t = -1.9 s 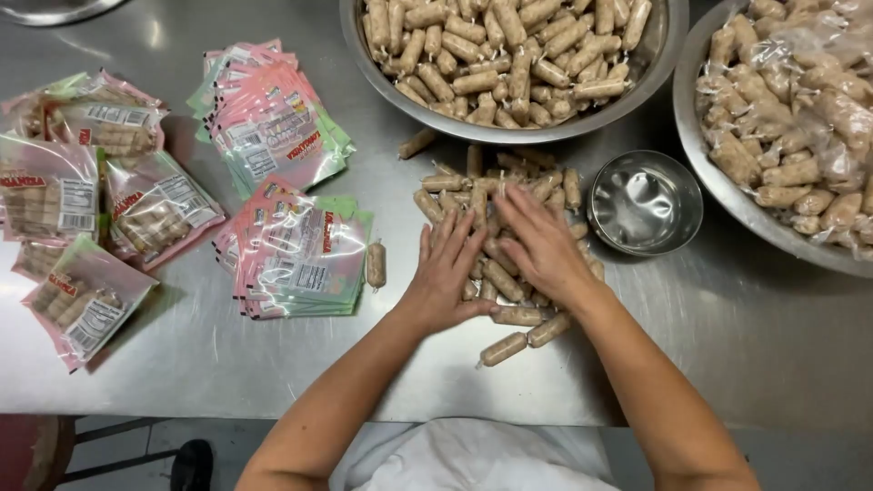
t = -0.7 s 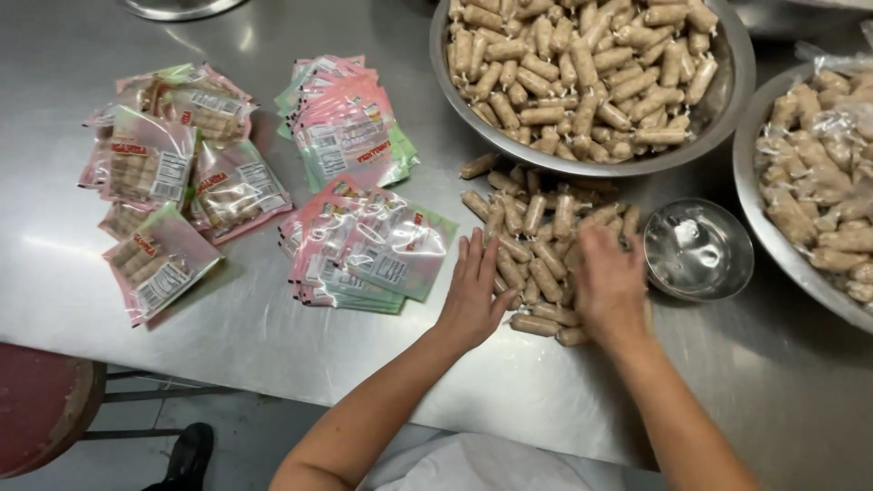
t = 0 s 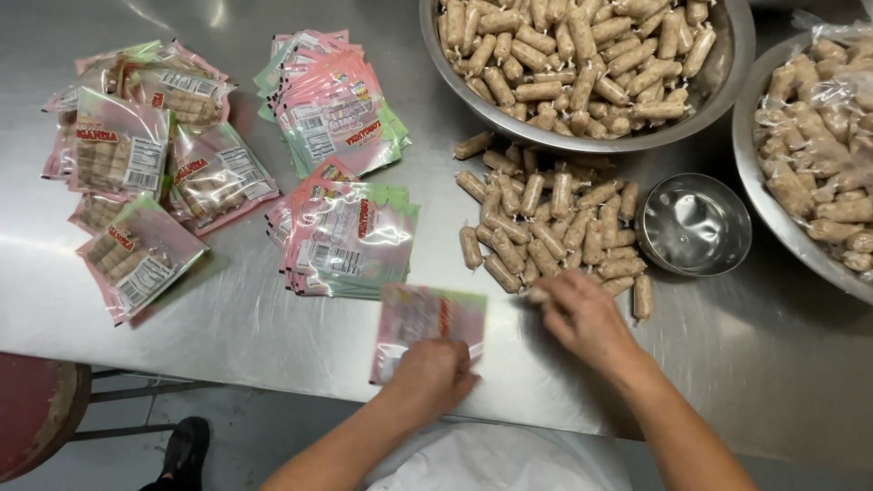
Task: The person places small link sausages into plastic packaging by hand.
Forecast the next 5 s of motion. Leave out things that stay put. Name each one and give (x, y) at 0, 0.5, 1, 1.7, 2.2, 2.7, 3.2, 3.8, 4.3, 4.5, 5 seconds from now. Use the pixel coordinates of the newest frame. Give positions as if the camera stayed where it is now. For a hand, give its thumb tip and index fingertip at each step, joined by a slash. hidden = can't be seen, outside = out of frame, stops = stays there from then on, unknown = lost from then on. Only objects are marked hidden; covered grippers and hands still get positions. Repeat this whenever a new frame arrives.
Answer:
pink and green plastic pouch: (430, 333) (439, 347) (464, 341) (466, 340) (477, 358) (471, 360) (466, 369) (463, 363) (454, 367) (453, 365) (443, 366)
pair of small link sausages: (546, 296) (535, 325) (533, 357) (544, 361) (508, 371) (466, 376) (452, 392) (455, 388) (447, 394) stops
pair of small link sausages: hidden hidden (591, 306) (591, 306) (591, 306) (591, 306) (591, 306) (595, 295) (477, 342) (450, 353) (428, 367)
left hand: (472, 379)/(459, 374) (481, 378)/(463, 365) (490, 360)/(483, 363) (493, 360)/(488, 364) (513, 367)/(504, 355) (469, 305)/(467, 306) (443, 317)/(440, 317) (425, 319)/(428, 315) (434, 322)/(433, 320) (432, 322)/(431, 322) (411, 332)/(412, 334)
right hand: (544, 306)/(532, 286) (526, 336)/(519, 305) (538, 370)/(543, 343) (552, 377)/(563, 353) (509, 384)/(491, 349) (480, 382)/(485, 375) (524, 365)/(510, 354) (603, 306)/(587, 298) (505, 347)/(502, 317) (518, 317)/(505, 301) (500, 288)/(497, 275)

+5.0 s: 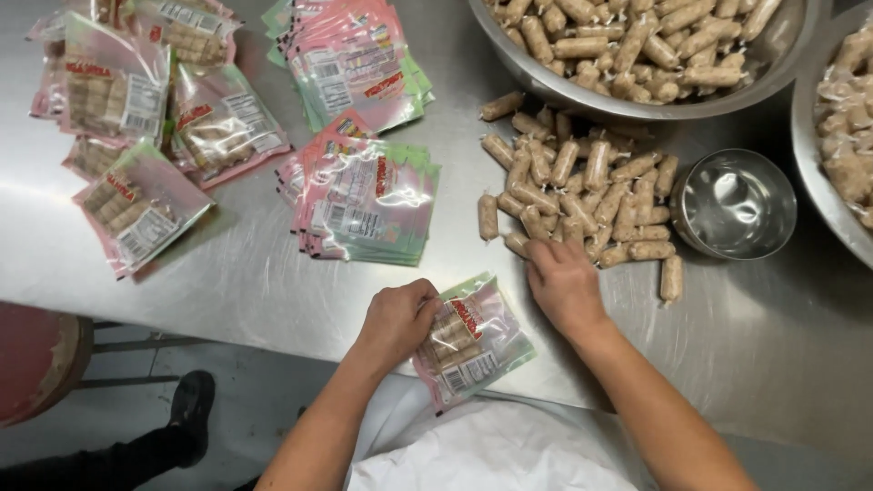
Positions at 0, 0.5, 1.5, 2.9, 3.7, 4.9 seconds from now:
pink and green plastic pouch: (471, 341) (465, 343) (391, 337) (313, 280) stops
pink and green plastic pouch: (375, 199) (375, 199) (375, 199) (518, 308) (536, 326) (504, 334)
small link sausage: (522, 247) (475, 301) hidden hidden hidden hidden
pair of small link sausages: hidden hidden hidden (601, 339) (538, 341) (495, 356)
left hand: (434, 304)/(434, 306) (433, 295)/(433, 298) (352, 304)/(354, 304) (540, 333)/(540, 337) (518, 273)/(512, 272) (470, 292)/(470, 293)
right hand: (529, 261)/(526, 247) (485, 302)/(488, 284) (539, 268)/(529, 255) (610, 358)/(624, 338) (540, 362)/(545, 338) (607, 332)/(605, 312)

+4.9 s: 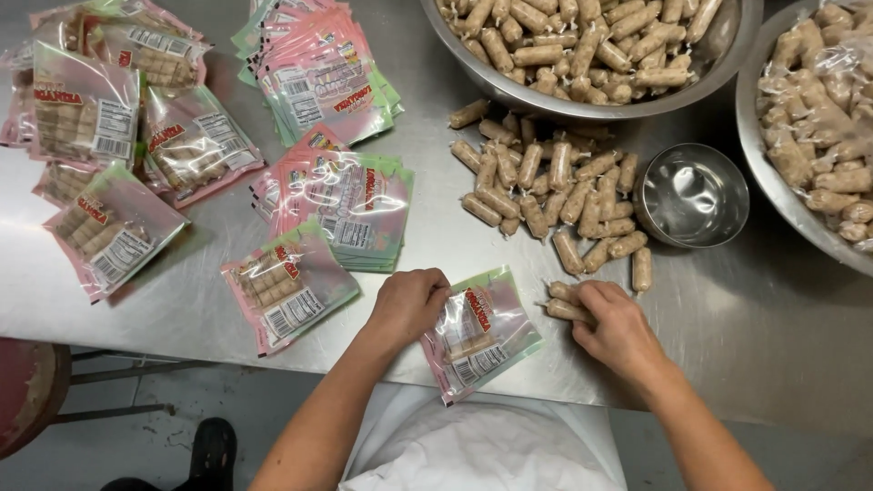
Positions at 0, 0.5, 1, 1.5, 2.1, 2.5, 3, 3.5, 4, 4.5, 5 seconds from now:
pink and green plastic pouch: (479, 333) (476, 337) (467, 338) (465, 347) (449, 352) (399, 336) (287, 284) stops
pink and green plastic pouch: (353, 206) (353, 206) (353, 206) (353, 206) (353, 206) (353, 206) (353, 206) (387, 184) (448, 305) (450, 310) (470, 327)
pair of small link sausages: (471, 355) (465, 360) (457, 365) (465, 370) (452, 373) hidden hidden hidden hidden hidden hidden
pair of small link sausages: (567, 303) (497, 311) (448, 337) (449, 346) (437, 350) hidden hidden hidden hidden hidden hidden
small link sausage: (567, 252) (567, 252) (564, 249) (477, 303) (428, 330) hidden hidden hidden hidden hidden hidden
pair of small link sausages: hidden hidden hidden hidden hidden hidden (487, 209) (474, 194) (550, 264) (552, 331) (505, 344)
left hand: (444, 292)/(445, 293) (454, 294)/(442, 298) (448, 294)/(444, 300) (441, 296)/(439, 297) (434, 296)/(432, 301) (334, 331)/(354, 310) (312, 234)/(317, 225) (410, 220)/(411, 219) (490, 389)/(472, 352) (488, 336)/(477, 335) (521, 364)/(526, 368)
right hand: (578, 326)/(575, 306) (528, 317)/(532, 297) (556, 265)/(562, 251) (489, 308)/(487, 292) (457, 334)/(442, 274) (601, 291)/(599, 276) (559, 269)/(557, 258) (473, 219)/(467, 185) (547, 261)/(539, 235) (566, 338)/(564, 314) (494, 341)/(491, 323)

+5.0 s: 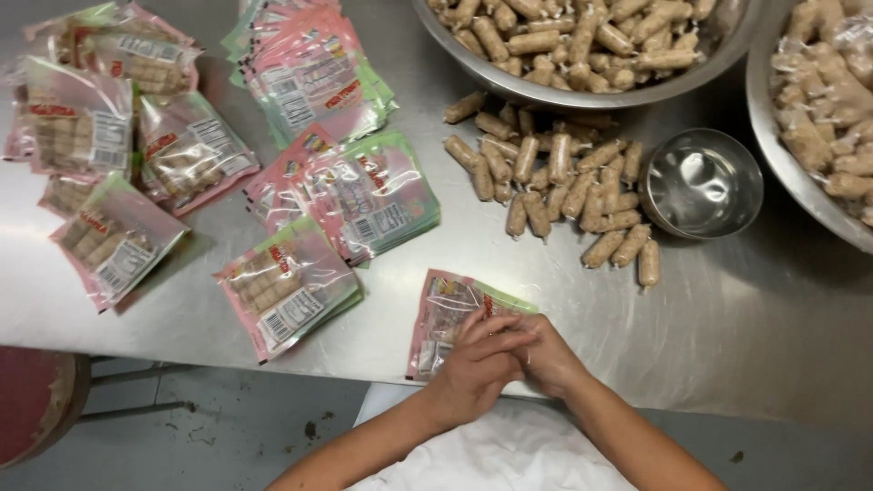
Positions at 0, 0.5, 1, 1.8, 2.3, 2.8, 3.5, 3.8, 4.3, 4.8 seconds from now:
pink and green plastic pouch: (468, 327) (467, 337) (461, 342) (454, 343) (450, 348) (450, 347) (467, 350) (466, 350) stops
pair of small link sausages: (506, 343) (458, 356) (449, 360) (447, 363) (440, 368) (441, 371) (460, 377) stops
pair of small link sausages: (617, 247) (617, 247) (610, 249) (544, 327) (488, 328) (436, 343) (448, 351) stops
small link sausage: hidden hidden hidden hidden hidden hidden (545, 259) (500, 314) (436, 330) (442, 328)
left hand: (520, 365)/(526, 369) (460, 278)/(455, 280) (431, 290)/(430, 293) (435, 292)/(435, 291) (445, 303)/(439, 297) (446, 301)/(442, 298) (448, 334)/(439, 321) (441, 311)/(436, 306) (438, 305)/(434, 305) (435, 304)/(434, 307)
right hand: (496, 339)/(492, 321) (472, 364)/(472, 345) (630, 252)/(605, 237) (543, 336)/(531, 306) (524, 329)/(517, 309) (485, 317)/(481, 277) (544, 258)/(541, 235) (512, 326)/(519, 309) (465, 345)/(469, 287) (491, 362)/(478, 306)

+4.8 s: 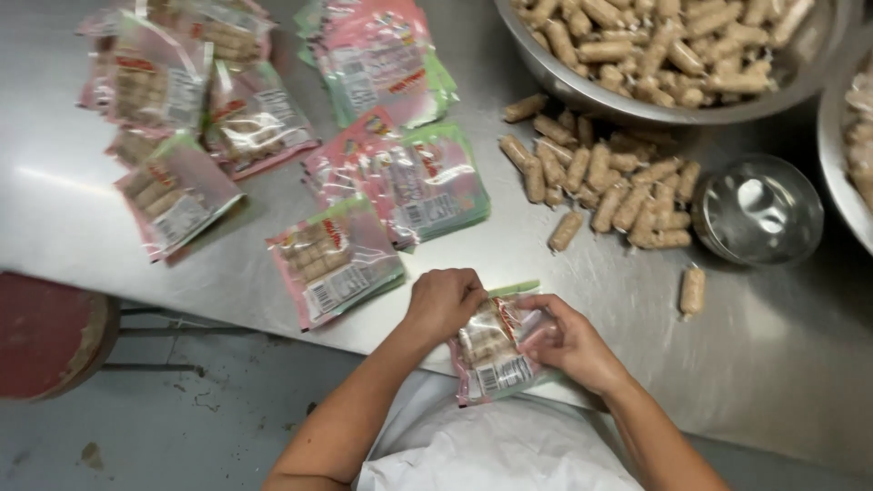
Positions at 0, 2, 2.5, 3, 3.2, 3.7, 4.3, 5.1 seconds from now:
pink and green plastic pouch: (499, 344) (25, 41) (83, 68) stops
pink and green plastic pouch: (426, 180) (426, 180) (426, 180) (421, 170) (416, 171) (525, 319) (510, 317) (548, 333)
pair of small link sausages: hidden hidden hidden hidden hidden (649, 230) (607, 324) (580, 350)
left hand: (479, 293)/(477, 296) (32, 51)/(52, 48) (403, 196)/(401, 198) (427, 216)/(425, 217) (422, 212)/(417, 207) (491, 351)/(487, 348) (537, 358)/(532, 357) (590, 355)/(595, 355)

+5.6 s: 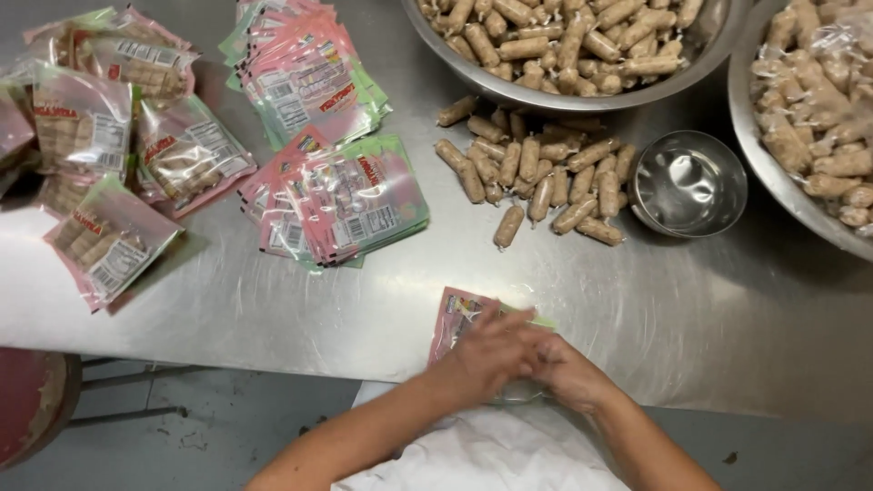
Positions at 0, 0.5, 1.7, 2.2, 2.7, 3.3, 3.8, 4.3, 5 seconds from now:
pink and green plastic pouch: (488, 344) (478, 355) (465, 346) (465, 350) (462, 345) (453, 352) (446, 352) (444, 345) (284, 277)
pair of small link sausages: hidden hidden (456, 368) (455, 371) (452, 370) (450, 376) (449, 372) (448, 365) (278, 299)
pair of small link sausages: (585, 222) (585, 222) (567, 290) (485, 330) (444, 340) (437, 351) (434, 349) (428, 349) (266, 276)
small link sausage: (507, 226) (507, 226) (507, 226) (507, 226) (507, 226) (485, 315) (423, 329) (416, 332) (257, 256)
left hand: (526, 366)/(530, 367) (465, 296)/(460, 302) (429, 297)/(432, 289) (442, 304)/(439, 306) (434, 305)/(430, 311) (427, 306)/(428, 306) (426, 301)/(425, 302) (414, 301)/(411, 308) (398, 237)/(392, 223)
right hand: (512, 364)/(497, 348) (493, 392)/(472, 380) (565, 301)/(563, 275) (516, 331)/(517, 299) (505, 268)/(502, 259) (490, 322)/(484, 301) (454, 333)/(461, 273) (473, 316)/(475, 248) (460, 190)/(466, 165)

